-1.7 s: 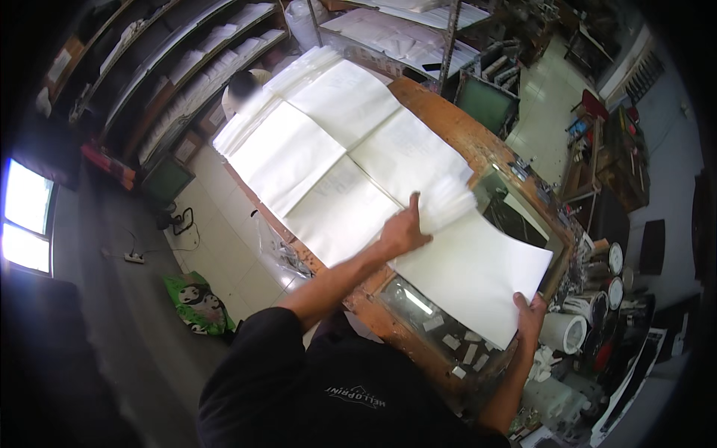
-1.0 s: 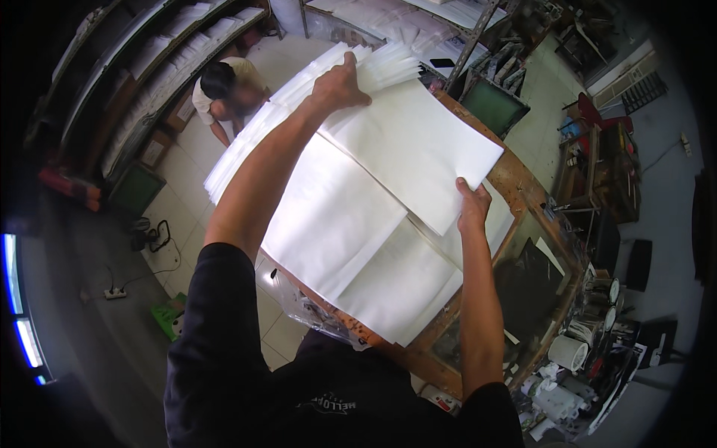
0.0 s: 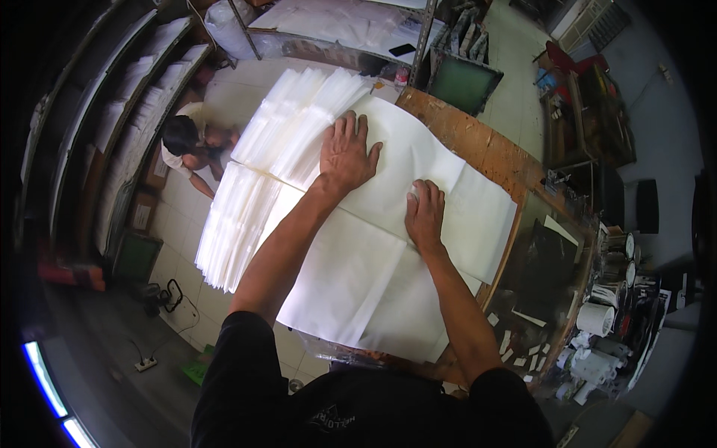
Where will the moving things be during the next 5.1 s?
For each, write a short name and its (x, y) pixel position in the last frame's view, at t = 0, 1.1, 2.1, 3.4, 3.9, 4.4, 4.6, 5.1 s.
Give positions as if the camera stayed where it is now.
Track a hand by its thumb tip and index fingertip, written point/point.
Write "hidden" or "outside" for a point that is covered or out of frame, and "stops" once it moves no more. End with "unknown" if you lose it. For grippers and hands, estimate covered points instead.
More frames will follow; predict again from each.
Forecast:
stack of white fabric bags: hidden hidden hidden (90, 166) (90, 165) (91, 171) (93, 188) (130, 217)
left hand: (377, 143)/(361, 116) (238, 310)/(225, 295) (216, 362)/(217, 364) (88, 192)/(84, 187) (87, 187)/(85, 183) (90, 192)/(90, 189) (97, 201)/(97, 203) (111, 219)/(117, 217)
right hand: (410, 196)/(416, 182) (463, 203)/(467, 189) (184, 353)/(187, 346) (159, 266)/(164, 268) (159, 267)/(163, 268) (152, 256)/(158, 254) (110, 241)/(122, 219) (123, 254)/(140, 254)

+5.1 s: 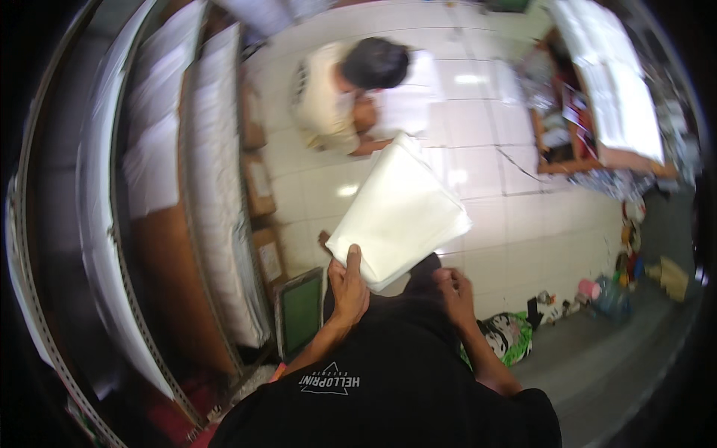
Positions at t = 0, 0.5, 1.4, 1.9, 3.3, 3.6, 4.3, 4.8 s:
stack of white fabric bags: (398, 213) (547, 272) (645, 306) (669, 301) hidden hidden (671, 121) (648, 129)
left hand: (356, 247)/(361, 236) (515, 294)/(498, 304) (631, 306)/(637, 295) (673, 288)/(672, 279) (680, 145)/(680, 148) (675, 134)/(682, 133) (660, 115)/(654, 114) (651, 130)/(640, 118)
right hand: (427, 281)/(443, 258) (555, 276)/(554, 274) (644, 309)/(640, 312) (672, 305)/(669, 298) unknown

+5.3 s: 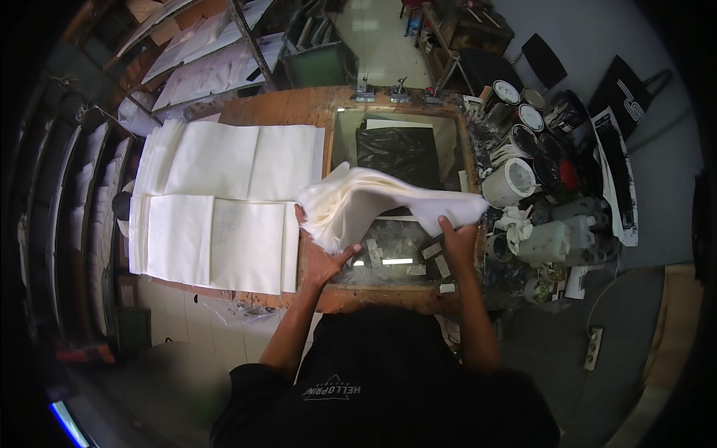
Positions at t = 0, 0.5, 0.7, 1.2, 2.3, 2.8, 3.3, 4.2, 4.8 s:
stack of white fabric bags: (383, 193) (397, 219) (391, 205) (392, 141) (410, 117) (433, 204) (411, 223) (397, 171) (412, 209)
left hand: (351, 242)/(308, 211) (353, 239)/(343, 224) (361, 254)/(361, 235) (243, 204)/(226, 208) (330, 200)/(380, 192) (388, 210)/(370, 201) (369, 229)/(354, 221) (357, 209)/(314, 184) (353, 214)/(349, 207)
right hand: (449, 212)/(458, 201) (446, 223)/(452, 207) (462, 175)/(451, 149) (419, 52)/(404, 27) outside (471, 181)/(473, 169) (459, 220)/(462, 211) (465, 219)/(469, 205) (466, 204)/(468, 195)

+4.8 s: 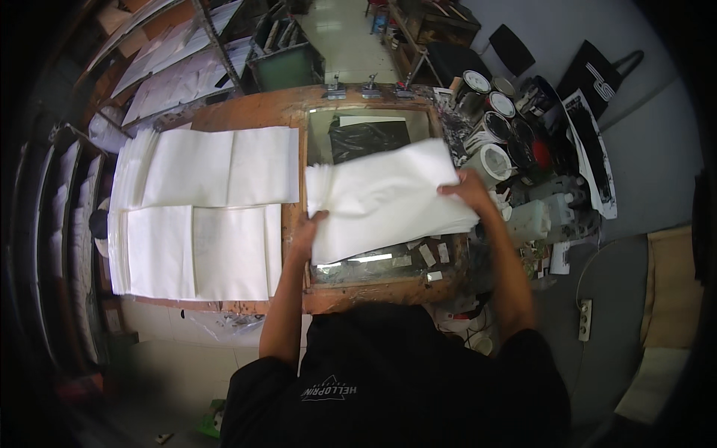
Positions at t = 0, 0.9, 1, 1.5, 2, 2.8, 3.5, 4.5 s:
stack of white fabric bags: (387, 202) (359, 207) (363, 208) (359, 209) (377, 183) (353, 197) (351, 207) (356, 207)
left hand: (328, 213)/(323, 207) (365, 249)/(352, 222) (372, 241)/(350, 212) (367, 231)/(328, 204) (361, 220)/(346, 196) (338, 191)/(331, 171) (324, 233)/(289, 213) (315, 229)/(286, 202)
right hand: (440, 191)/(440, 182) (375, 245)/(381, 194) (360, 226)/(364, 163) (384, 204)/(377, 147) (384, 227)/(402, 210) (402, 195)/(394, 191) (407, 202)/(413, 185) (408, 197)/(418, 189)

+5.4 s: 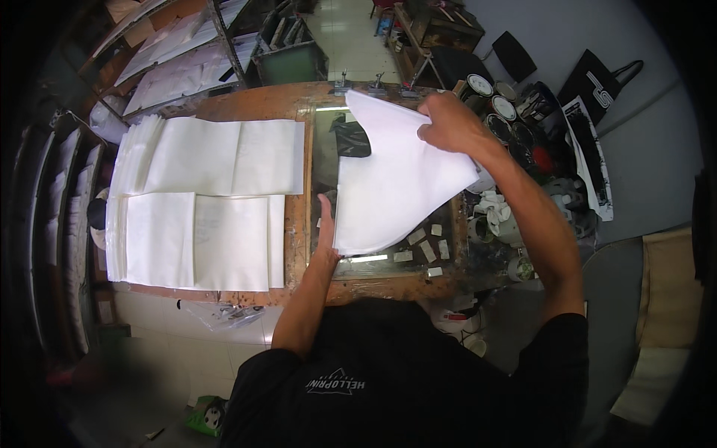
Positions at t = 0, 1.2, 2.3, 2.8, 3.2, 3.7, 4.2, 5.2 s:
stack of white fabric bags: (398, 179) (375, 185) (370, 201) (365, 183) (386, 199) (390, 164) (469, 100) (493, 63)
left hand: (329, 194)/(364, 198) (337, 223)/(303, 200) (324, 211)/(306, 193) (342, 216)/(319, 195) (349, 238)/(335, 214) (375, 244)/(365, 224) (401, 261)/(334, 203) (418, 264)/(373, 208)
right hand: (422, 130)/(427, 123) (438, 201)/(445, 194) (419, 200)/(433, 193) (434, 196)/(434, 185) (442, 210)/(448, 206) (480, 147)/(477, 133) outside unknown

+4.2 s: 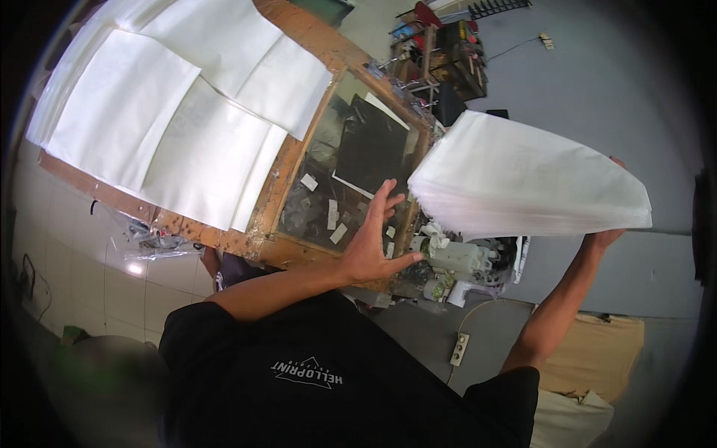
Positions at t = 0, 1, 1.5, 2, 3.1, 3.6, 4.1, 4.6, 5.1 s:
stack of white fabric bags: (524, 179) (547, 170) (542, 159) (540, 156) (511, 149) (423, 173) (344, 188) (371, 170) (373, 169)
left hand: (417, 255)/(385, 179) (450, 264)/(459, 213) (460, 244)/(457, 184) (459, 245)/(463, 187) (364, 133)/(408, 142) (355, 166)/(336, 148) (308, 176)/(290, 144) (338, 180)/(318, 145) (321, 179)/(312, 151)
right hand: (611, 184)/(613, 165) (649, 156)/(645, 151) (649, 147)/(645, 142) (648, 138)/(645, 138) (627, 166)/(634, 168) (492, 190)/(488, 186) (376, 202)/(384, 200) (402, 202)/(407, 197) (396, 211)/(403, 206)

